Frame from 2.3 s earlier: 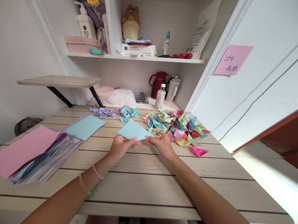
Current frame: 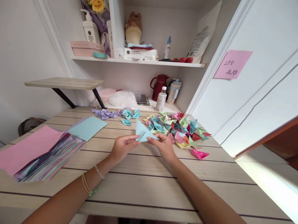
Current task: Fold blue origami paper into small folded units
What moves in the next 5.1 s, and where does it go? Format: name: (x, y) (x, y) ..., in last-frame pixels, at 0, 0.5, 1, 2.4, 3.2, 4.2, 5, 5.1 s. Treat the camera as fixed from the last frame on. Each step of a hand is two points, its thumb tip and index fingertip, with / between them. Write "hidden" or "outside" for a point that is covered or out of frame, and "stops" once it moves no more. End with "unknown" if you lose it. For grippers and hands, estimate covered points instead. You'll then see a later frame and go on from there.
light blue origami paper: (143, 133) (143, 133) (143, 133) (141, 134) (140, 138) (143, 143) stops
left hand: (139, 144)/(139, 136) (141, 145)/(140, 137) (140, 142)/(139, 137) (141, 143)/(139, 142) (142, 144)/(142, 142) (140, 144)/(140, 145) (141, 147)/(140, 148) (141, 147)/(140, 148)
right hand: (149, 138)/(152, 141) (150, 137)/(154, 142) (149, 137)/(153, 143) (145, 143)/(147, 134) (145, 143)/(147, 135) (150, 141)/(148, 140) stops

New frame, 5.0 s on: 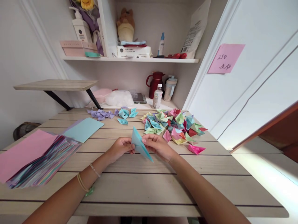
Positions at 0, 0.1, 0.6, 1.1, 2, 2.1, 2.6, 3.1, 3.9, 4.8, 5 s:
light blue origami paper: (140, 144) (141, 142) (141, 149) (143, 155) (138, 159) (139, 158) (140, 156) (140, 154) (140, 151) stops
left hand: (137, 146)/(136, 147) (137, 146)/(136, 147) (135, 142)/(138, 144) (138, 147)/(140, 151) (138, 150)/(139, 147) (138, 150)/(139, 146) (139, 150)/(138, 149) (137, 146)/(135, 151) (135, 157)/(140, 148) (135, 149)/(134, 150) (135, 147)/(131, 149)
right hand: (144, 141)/(142, 141) (144, 141)/(143, 140) (146, 145)/(141, 146) (145, 149)/(137, 146) (140, 146)/(139, 145) (141, 146)/(140, 145) (141, 144)/(142, 147) (142, 143)/(142, 145) (144, 159)/(141, 150) (144, 143)/(144, 146) (143, 142)/(144, 145)

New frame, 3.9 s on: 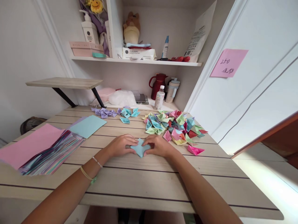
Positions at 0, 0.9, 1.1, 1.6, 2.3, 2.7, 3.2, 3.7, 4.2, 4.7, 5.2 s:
left hand: (136, 154)/(141, 146) (136, 146)/(136, 147) (136, 144)/(133, 146) (137, 146)/(135, 141) (138, 147)/(132, 149) (137, 148)/(132, 148) (136, 149)/(133, 147) (135, 150)/(135, 148) (139, 159)/(147, 149) (138, 158)/(146, 149) (138, 161)/(148, 150)
right hand: (144, 157)/(142, 148) (145, 141)/(145, 144) (144, 140)/(145, 144) (143, 142)/(146, 144) (143, 144)/(146, 148) (142, 144)/(145, 148) (140, 147)/(148, 146) (150, 148)/(156, 146) (151, 148)/(149, 147) (149, 148)/(150, 147) (150, 152)/(151, 147)

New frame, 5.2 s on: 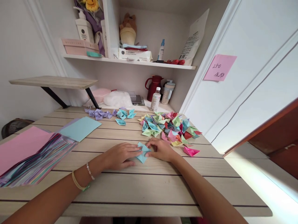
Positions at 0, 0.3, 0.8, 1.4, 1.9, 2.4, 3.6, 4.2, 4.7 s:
light blue origami paper: (142, 152) (142, 152) (142, 152) (142, 152) (143, 152) (141, 154) (142, 152) (141, 142) (142, 148)
left hand: (135, 165)/(144, 153) (135, 164)/(144, 155) (135, 165)/(145, 154) (134, 165)/(143, 152) (135, 165)/(144, 148) (137, 155)/(139, 144) (138, 151)/(138, 149) (134, 144)/(138, 141) (133, 150)/(138, 150)
right hand: (146, 155)/(147, 150) (145, 146)/(148, 149) (143, 146)/(147, 149) (145, 147)/(151, 143) (152, 146)/(154, 145) (152, 138)/(145, 138) (166, 140)/(146, 142) (149, 141)/(145, 141) (147, 156)/(144, 146)

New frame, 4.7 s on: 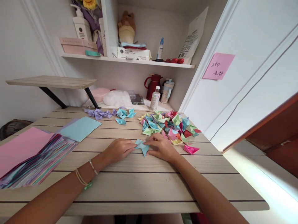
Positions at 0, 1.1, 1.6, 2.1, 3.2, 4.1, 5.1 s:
light blue origami paper: (142, 147) (140, 146) (142, 147) (140, 146) (143, 145) (141, 143) (139, 140)
left hand: (134, 150)/(138, 149) (136, 146)/(132, 148) (136, 147)/(133, 145) (139, 159)/(142, 152) (140, 164)/(144, 150) (136, 148)/(140, 144) (138, 144)/(141, 137)
right hand: (148, 155)/(144, 146) (144, 142)/(147, 149) (143, 158)/(145, 147) (144, 145)/(147, 149) (145, 147)/(148, 145) (144, 147)/(146, 138) (143, 143)/(140, 137)

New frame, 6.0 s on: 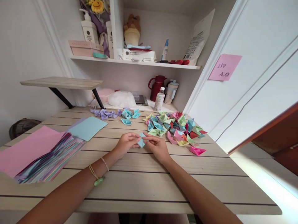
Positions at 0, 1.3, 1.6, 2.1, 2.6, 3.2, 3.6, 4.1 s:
light blue origami paper: (142, 141) (144, 140) (143, 141) (144, 143) (145, 146) stops
left hand: (140, 138)/(139, 137) (141, 144)/(140, 138) (140, 143)/(139, 141) (142, 142)/(142, 136) (143, 144)/(144, 138) (144, 145)/(145, 144) (144, 144)/(144, 146) (145, 145)/(143, 147)

